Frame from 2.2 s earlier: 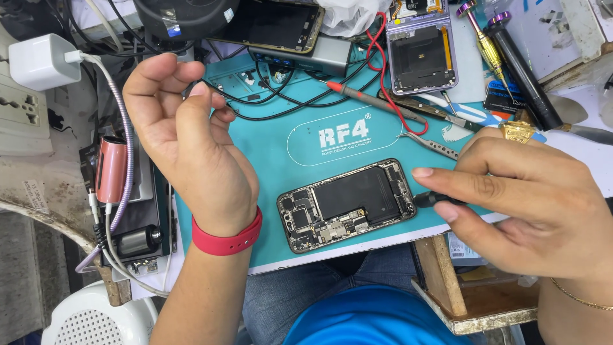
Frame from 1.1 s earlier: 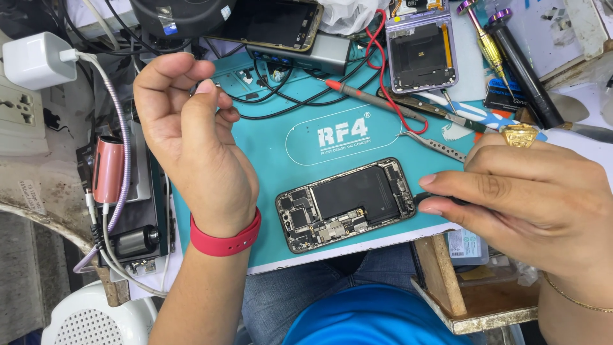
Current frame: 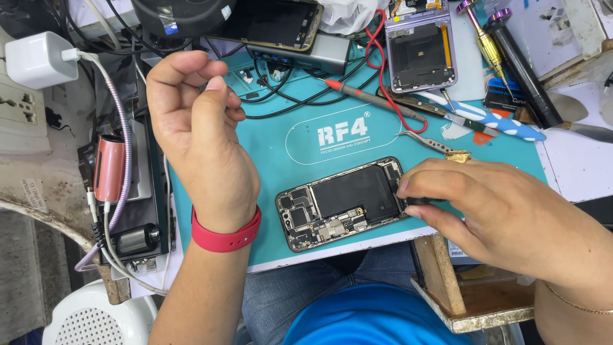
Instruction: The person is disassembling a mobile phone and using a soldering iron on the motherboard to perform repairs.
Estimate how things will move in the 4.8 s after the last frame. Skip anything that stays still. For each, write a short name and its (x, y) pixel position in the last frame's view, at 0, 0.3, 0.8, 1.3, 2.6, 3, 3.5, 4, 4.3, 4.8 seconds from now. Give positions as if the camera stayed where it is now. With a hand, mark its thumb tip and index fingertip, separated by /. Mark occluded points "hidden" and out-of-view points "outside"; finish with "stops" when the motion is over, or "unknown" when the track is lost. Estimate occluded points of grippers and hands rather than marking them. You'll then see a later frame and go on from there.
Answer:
dark gray precision screwdriver: (420, 200) (449, 160) (370, 145) (461, 123) (463, 148) (459, 150) (456, 158) (431, 160) (431, 160) (422, 164)
left hand: (216, 86)/(200, 64) (213, 85)/(198, 61) (221, 86)/(205, 64) (356, 155)/(352, 137) (377, 164)/(370, 165) (373, 162)/(366, 166) (356, 149)/(360, 141) (305, 106)/(313, 106) (306, 108)/(315, 108) (300, 106)/(308, 108)
right hand: (416, 214)/(410, 186) (439, 173)/(473, 160) (382, 154)/(381, 154) (475, 121)/(492, 95) (477, 153)/(493, 121) (475, 155)/(495, 125) (462, 162)/(472, 112) (434, 164)/(425, 125) (434, 162)/(429, 124) (427, 176)/(407, 132)

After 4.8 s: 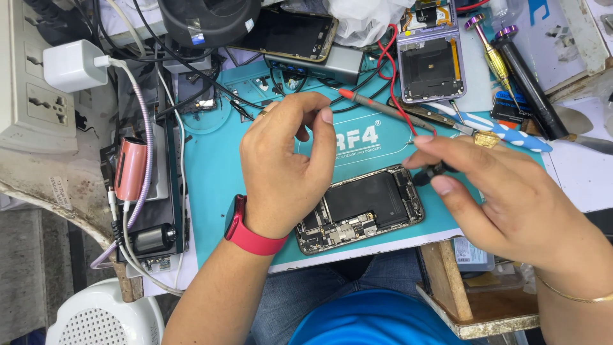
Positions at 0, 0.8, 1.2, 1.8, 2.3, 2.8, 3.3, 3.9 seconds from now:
dark gray precision screwdriver: (436, 171) (445, 178) (444, 179) (436, 181) (428, 177) (431, 155) (368, 150) (452, 135)
left hand: (321, 113)/(328, 116) (321, 113)/(327, 113) (321, 113)/(327, 114) (322, 113)/(329, 116) (299, 102)/(303, 100) (282, 97)/(287, 91) (281, 99)/(286, 93) (347, 138)/(358, 121)
right hand: (440, 182)/(421, 140) (446, 180)/(431, 151) (445, 185)/(431, 151) (440, 189)/(420, 157) (419, 193)/(428, 155) (446, 167)/(451, 162) (384, 161)/(375, 165) (480, 143)/(478, 133)

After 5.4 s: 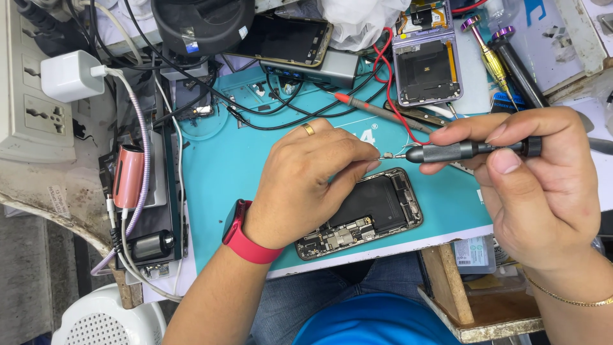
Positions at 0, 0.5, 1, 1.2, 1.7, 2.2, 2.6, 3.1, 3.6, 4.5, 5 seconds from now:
dark gray precision screwdriver: (467, 150) (466, 153) (463, 154) (462, 155) (465, 155) (464, 155) (486, 138) (497, 139) (511, 140) (449, 176) (441, 176)
left hand: (375, 156)/(373, 163) (374, 157)/(374, 162) (375, 159)/(371, 162) (376, 161)/(372, 159) (375, 160)/(370, 161) (375, 159)/(369, 162) (371, 161)/(374, 145) (361, 150)/(370, 137) (304, 111)/(307, 91) (318, 114)/(318, 97) (317, 112)/(317, 99)
right hand: (500, 156)/(502, 139) (498, 157)/(498, 143) (491, 160)/(495, 148) (492, 160)/(492, 146) (494, 161)/(498, 145) (493, 160)/(498, 143) (516, 132)/(513, 104) (524, 129)/(522, 89) (540, 120)/(536, 83) (456, 180)/(446, 142) (444, 183)/(429, 146)

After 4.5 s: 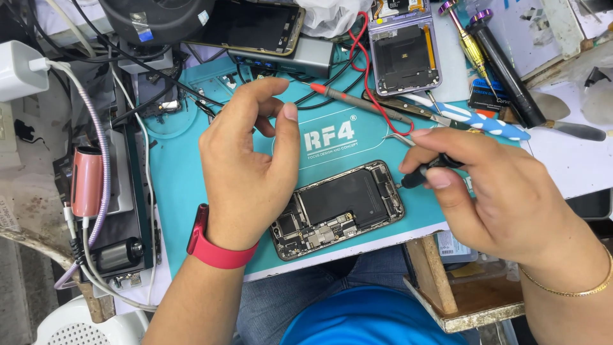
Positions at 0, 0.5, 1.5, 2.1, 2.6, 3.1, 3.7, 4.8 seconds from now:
dark gray precision screwdriver: (428, 170) (420, 170) (419, 172) (414, 183) (417, 194) stops
right hand: (435, 174)/(423, 134) (423, 177)/(407, 139) (422, 177)/(406, 139) (413, 191)/(394, 161) (419, 190)/(396, 172) (424, 193)/(401, 167) (423, 192)/(401, 172) (428, 189)/(402, 170)

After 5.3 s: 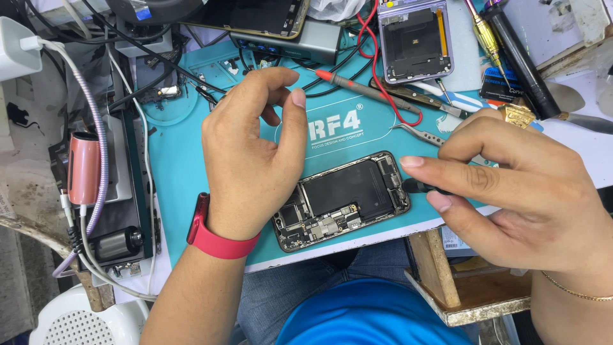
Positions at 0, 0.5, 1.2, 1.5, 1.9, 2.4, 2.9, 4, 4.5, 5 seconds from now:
dark gray precision screwdriver: (430, 188) (429, 188) (429, 188) (429, 189) (429, 188) (428, 187) (429, 185) (480, 142) (465, 153) (479, 145)
left hand: (294, 95)/(297, 86) (295, 96)/(298, 87) (295, 96)/(297, 86) (294, 95)/(297, 87) (293, 96)/(297, 88) (297, 97)/(300, 89) (302, 98)/(306, 92) (370, 174)/(378, 169) (364, 171)/(364, 180) (362, 166)/(362, 179)
right hand: (436, 185)/(410, 163) (438, 179)/(411, 164) (434, 181)/(410, 167) (433, 182)/(411, 166) (427, 187)/(412, 165) (427, 186)/(410, 162) (427, 184)/(411, 160) (475, 158)/(515, 109) (461, 168)/(502, 123) (476, 162)/(513, 115)

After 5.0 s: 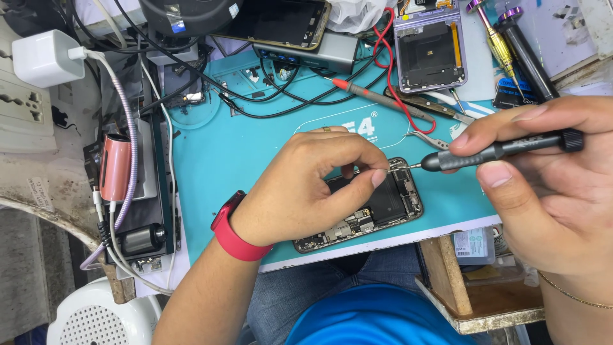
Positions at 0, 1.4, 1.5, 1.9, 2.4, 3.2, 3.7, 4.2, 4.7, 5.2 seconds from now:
dark gray precision screwdriver: (495, 152) (495, 153) (495, 154) (489, 141) (450, 145) (439, 145) (440, 153) stops
left hand: (381, 170)/(380, 182) (382, 174)/(380, 178) (384, 173)/(380, 178) (365, 155)/(375, 120) (288, 90)/(270, 58) (294, 90)/(282, 63) stops
right hand: (491, 168)/(529, 124) (489, 169)/(526, 124) (490, 169)/(527, 124) (470, 153)/(512, 98) (440, 157)/(453, 108) (446, 151)/(439, 103) (444, 149)/(445, 116) (450, 152)/(437, 123) (446, 150)/(441, 117) (443, 160)/(429, 124)

